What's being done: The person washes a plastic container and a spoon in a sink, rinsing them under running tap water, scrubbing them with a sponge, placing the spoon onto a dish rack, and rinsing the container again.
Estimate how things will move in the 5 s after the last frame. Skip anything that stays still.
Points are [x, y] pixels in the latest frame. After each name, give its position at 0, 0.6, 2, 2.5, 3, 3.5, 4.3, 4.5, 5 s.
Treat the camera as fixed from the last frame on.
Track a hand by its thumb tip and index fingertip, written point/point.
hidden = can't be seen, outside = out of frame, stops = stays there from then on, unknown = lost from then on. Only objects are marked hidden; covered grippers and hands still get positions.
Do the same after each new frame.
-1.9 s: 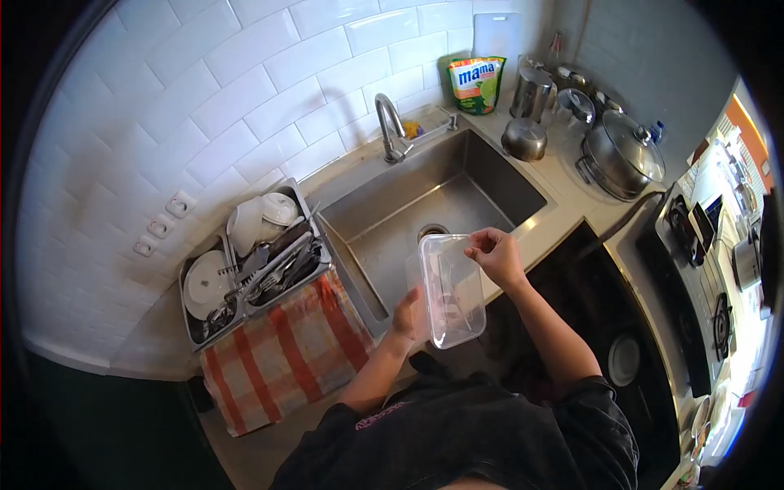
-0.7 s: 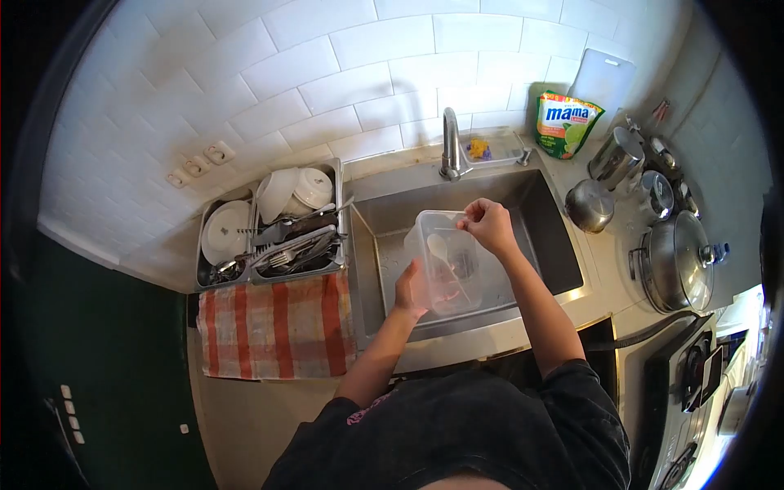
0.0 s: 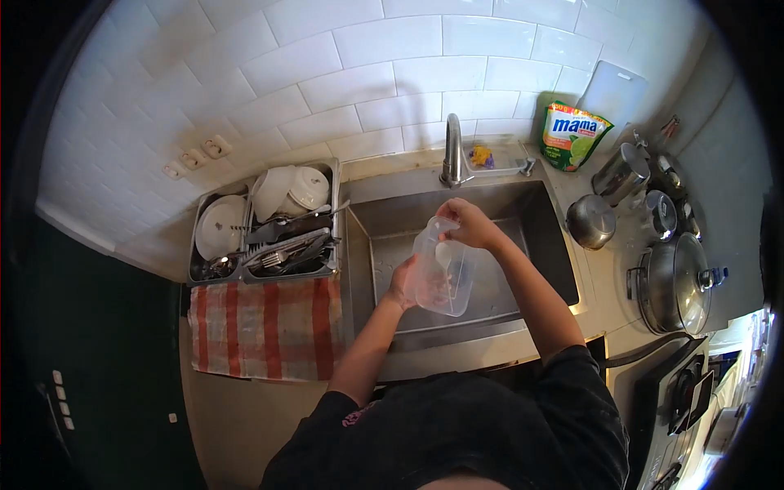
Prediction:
clear plastic container: [441, 269] [434, 271] [445, 244] [439, 249] [442, 244] [441, 243] [449, 252] [447, 249] [450, 243]
clear plastic lid: [446, 268] [439, 270] [448, 242] [441, 248] [442, 241] [442, 240] [458, 251] [460, 249] [463, 240]
white plastic spoon: [445, 262] [439, 263] [448, 241] [444, 247] [447, 240] [446, 240] [453, 246] [450, 242] [455, 238]
left hand: [412, 254]/[441, 257] [407, 255]/[432, 256] [415, 233]/[442, 232] [408, 239]/[436, 237] [410, 234]/[438, 231] [410, 232]/[439, 229] [427, 239]/[451, 244] [427, 240]/[448, 239] [427, 235]/[447, 228]
right hand: [442, 240]/[442, 217] [436, 241]/[442, 218] [459, 219]/[468, 211] [464, 171]/[460, 187] [466, 168]/[461, 184] [466, 169]/[460, 183] [452, 220]/[457, 203] [452, 217]/[456, 199] [460, 211]/[461, 201]

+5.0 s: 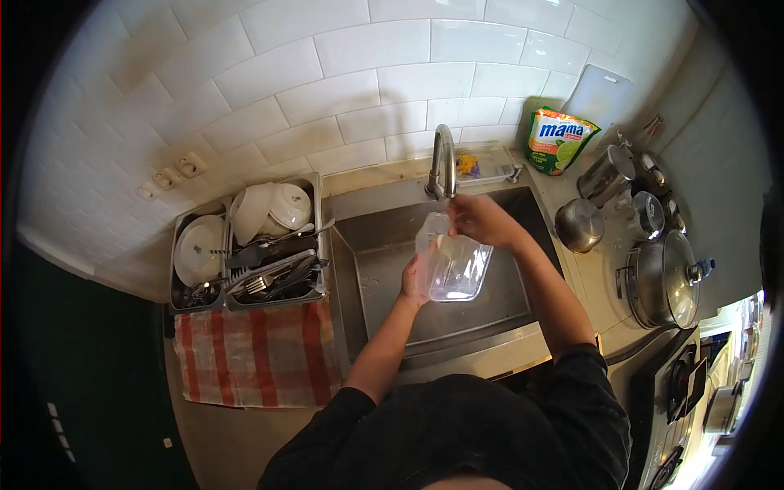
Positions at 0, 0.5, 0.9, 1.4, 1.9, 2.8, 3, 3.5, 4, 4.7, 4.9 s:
clear plastic container: [441, 258] [429, 251] [437, 256] [442, 245] [429, 227] [426, 229] [432, 238] [427, 247] [435, 247] [434, 252] [420, 247]
clear plastic lid: [462, 262] [513, 245] [490, 280] [495, 276] [503, 271] stops
white plastic spoon: [446, 252] [441, 252] [447, 258] [448, 246] [433, 223] [430, 222] [435, 232] [443, 262] [439, 253] [444, 247] [444, 261]
left hand: [417, 252]/[437, 242] [403, 248]/[428, 243] [406, 247]/[430, 248] [411, 239]/[433, 239] [404, 242]/[408, 235] [407, 244]/[407, 234] [421, 256]/[416, 244] [410, 257]/[418, 254] [416, 256]/[426, 254] [416, 256]/[422, 258] [407, 258]/[411, 253]
right hand: [454, 229]/[455, 218] [532, 238]/[536, 234] [490, 267]/[489, 264] [465, 242]/[459, 238] [447, 196]/[448, 192] [481, 192]/[482, 186] [451, 240]/[452, 235] [452, 262]/[450, 261] [453, 256]/[452, 256] stops

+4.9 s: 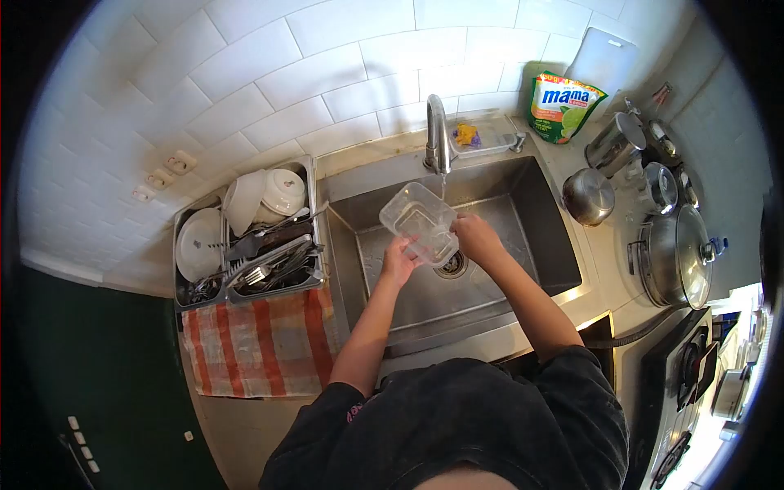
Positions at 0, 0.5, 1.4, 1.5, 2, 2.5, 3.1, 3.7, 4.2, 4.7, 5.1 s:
clear plastic container: [420, 224] [427, 224] [422, 235] [422, 231] [409, 205] [445, 237] [438, 234] [463, 221] [468, 213] [428, 227] [433, 220]
white plastic spoon: [445, 239] [432, 242] [449, 230] [454, 232] [460, 232] [465, 226] [465, 222] [465, 219] [473, 206] [423, 226] [427, 218]
left hand: [406, 237]/[411, 231] [410, 237]/[420, 232] [418, 231]/[408, 241] [429, 230]/[402, 235] [433, 226]/[393, 212] [426, 246]/[428, 242] [420, 235]/[424, 235] [443, 213]/[445, 211] [448, 198]/[445, 194] [414, 244]/[404, 218] [428, 244]/[409, 217]
right hand: [460, 232]/[454, 230] [453, 239]/[446, 240] [466, 240]/[462, 235] [469, 242]/[464, 237] [477, 247]/[471, 239] [480, 237]/[477, 234] [436, 219]/[431, 217] [487, 220]/[495, 209] [492, 218]/[494, 221] [434, 193]/[430, 186] [420, 197]/[422, 194]

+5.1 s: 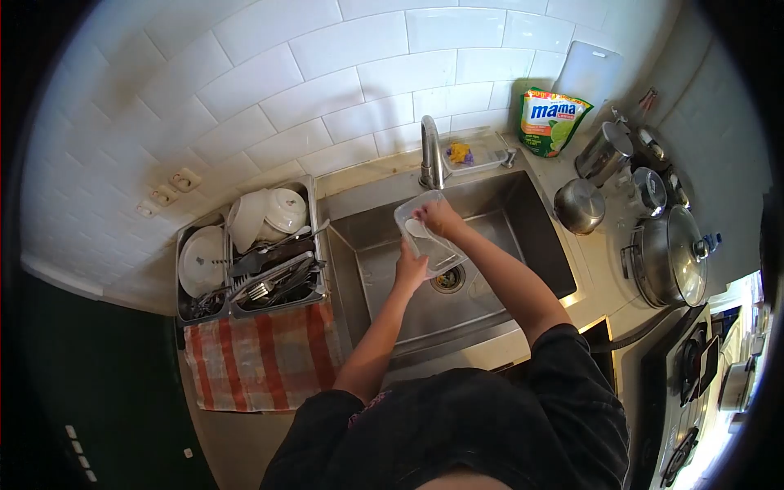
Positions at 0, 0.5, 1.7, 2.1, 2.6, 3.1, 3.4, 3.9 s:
clear plastic container: [430, 235] [421, 231] [443, 241] [435, 234] [434, 232] [420, 256] [418, 262] [433, 276]
white plastic spoon: [424, 234] [419, 248] [429, 238] [425, 240] [427, 237] [415, 257] [416, 257] hidden
left hand: [425, 258]/[406, 234] [422, 261]/[395, 237] [434, 267]/[419, 244] [429, 257]/[416, 239] [426, 259]/[411, 238] [414, 280]/[399, 262] [410, 278]/[396, 263] [418, 261]/[422, 264]
right hand: [417, 214]/[418, 211] [433, 251]/[424, 239] [434, 254]/[435, 252] [430, 217]/[429, 225] [447, 193]/[447, 180] [419, 278]/[415, 265] [408, 284]/[413, 283] [414, 275]/[419, 276]

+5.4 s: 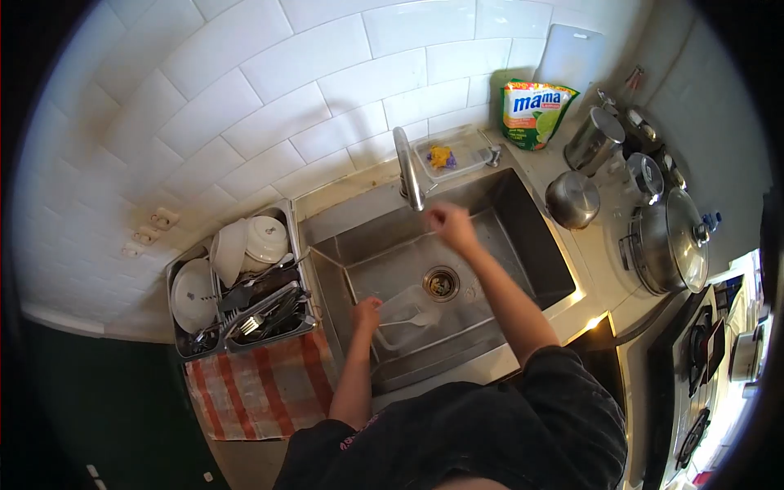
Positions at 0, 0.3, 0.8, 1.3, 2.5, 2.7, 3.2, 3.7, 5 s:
clear plastic lid: [487, 281] [487, 281] [487, 281] [489, 287] [447, 282] [455, 295] [456, 299] [439, 284] [438, 271]
white plastic spoon: [414, 321] [393, 318] stops
yellow and purple sponge: [441, 157] [436, 157] [448, 140] [511, 240] [443, 294] [444, 303] [437, 274] [451, 286] [443, 302]
left hand: [374, 311]/[378, 301] [379, 300]/[380, 298] [441, 301]/[437, 300] [470, 294]/[464, 292] [447, 320]/[434, 278] [447, 331]/[439, 290] [453, 327]/[439, 286] [443, 319]/[426, 284] [446, 311]/[421, 277]
right hand: [430, 216]/[429, 215] [436, 157]/[434, 153] [448, 143]/[451, 140] [510, 242]/[518, 224] [446, 294]/[443, 284] [447, 299]/[441, 292] [436, 276]/[429, 269] [453, 290]/[449, 282] [452, 308]/[444, 296]

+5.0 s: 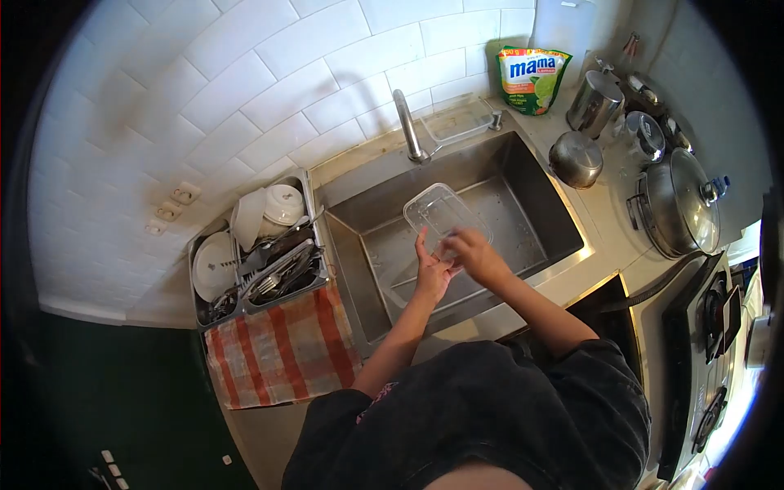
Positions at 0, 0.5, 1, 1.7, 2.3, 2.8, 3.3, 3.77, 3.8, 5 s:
clear plastic lid: [443, 220] [442, 231] [448, 234] [451, 239] [429, 218] [448, 226] [443, 216] [420, 225] [420, 225] [443, 223]
yellow and purple sponge: [450, 251] [461, 238] [452, 206] [444, 205] [444, 237] [429, 245] [461, 220] hidden hidden [424, 228]
left hand: [453, 261]/[428, 229] [450, 265]/[430, 234] [456, 268]/[440, 230] [458, 273]/[444, 232] [438, 255]/[411, 222] [446, 266]/[424, 232] [445, 247]/[417, 222] [415, 226]/[408, 215] [415, 227]/[409, 215] [432, 238]/[413, 210]
right hand: [458, 256]/[449, 244] [468, 238]/[460, 235] [451, 219]/[447, 202] [449, 210]/[444, 197] [453, 242]/[445, 223] [437, 254]/[427, 239] [456, 222]/[457, 219] [443, 165]/[443, 161] [444, 148]/[444, 146] [428, 237]/[422, 224]

